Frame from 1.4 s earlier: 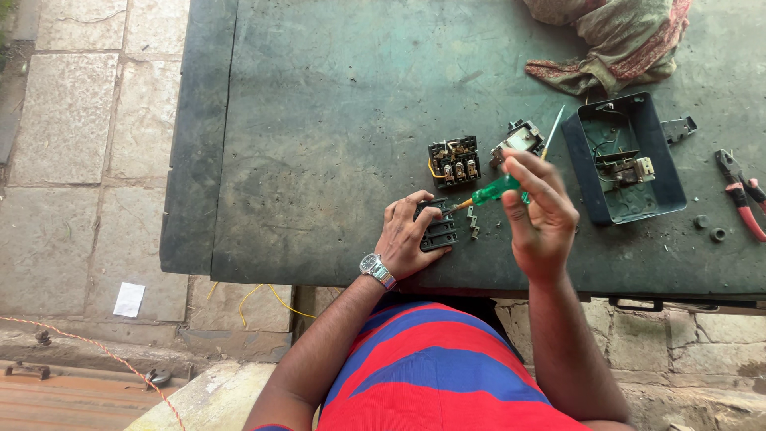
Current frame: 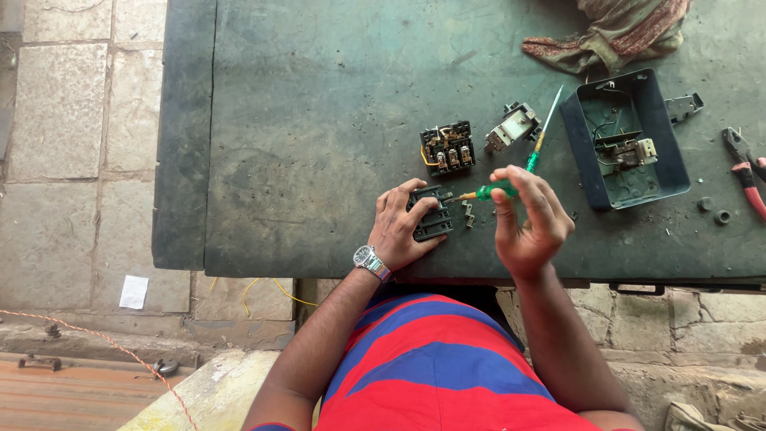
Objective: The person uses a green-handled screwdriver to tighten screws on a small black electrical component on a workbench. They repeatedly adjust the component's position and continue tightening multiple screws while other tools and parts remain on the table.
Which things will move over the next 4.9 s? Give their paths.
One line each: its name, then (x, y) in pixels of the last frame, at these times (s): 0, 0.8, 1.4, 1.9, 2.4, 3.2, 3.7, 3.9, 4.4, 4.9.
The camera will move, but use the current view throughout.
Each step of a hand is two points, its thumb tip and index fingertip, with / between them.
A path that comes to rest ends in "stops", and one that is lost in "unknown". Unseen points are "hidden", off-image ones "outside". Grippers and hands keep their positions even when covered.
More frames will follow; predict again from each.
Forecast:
green-handled screwdriver: (483, 192) (486, 195) (480, 200) (489, 202) (484, 211) (477, 209) (474, 204) (472, 197) (469, 192) (466, 203)
right hand: (500, 185)/(515, 167) (501, 193)/(516, 177) (496, 195)/(506, 181) (502, 203)/(518, 186) (497, 211)/(515, 193) (483, 209)/(499, 192) (479, 202)/(496, 184) (477, 192)/(492, 175) (472, 187)/(488, 168) (466, 203)/(473, 192)

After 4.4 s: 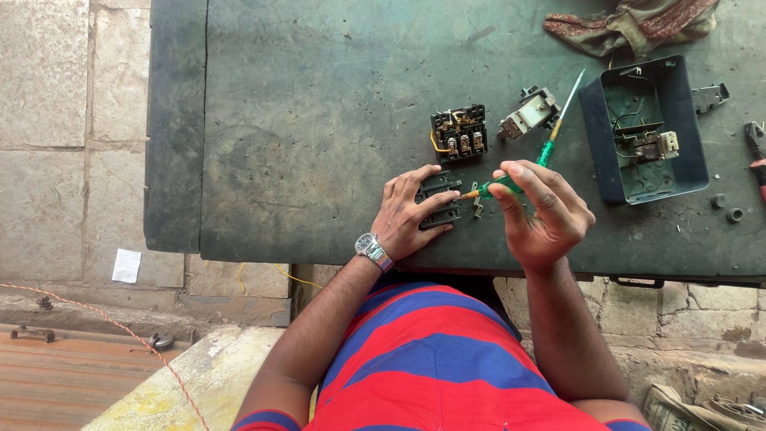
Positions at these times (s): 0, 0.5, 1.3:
left hand: (447, 230)/(457, 194) (447, 231)/(453, 191) (444, 227)/(438, 175)
right hand: (490, 184)/(510, 165) (483, 203)/(491, 190) (540, 174)/(520, 199)

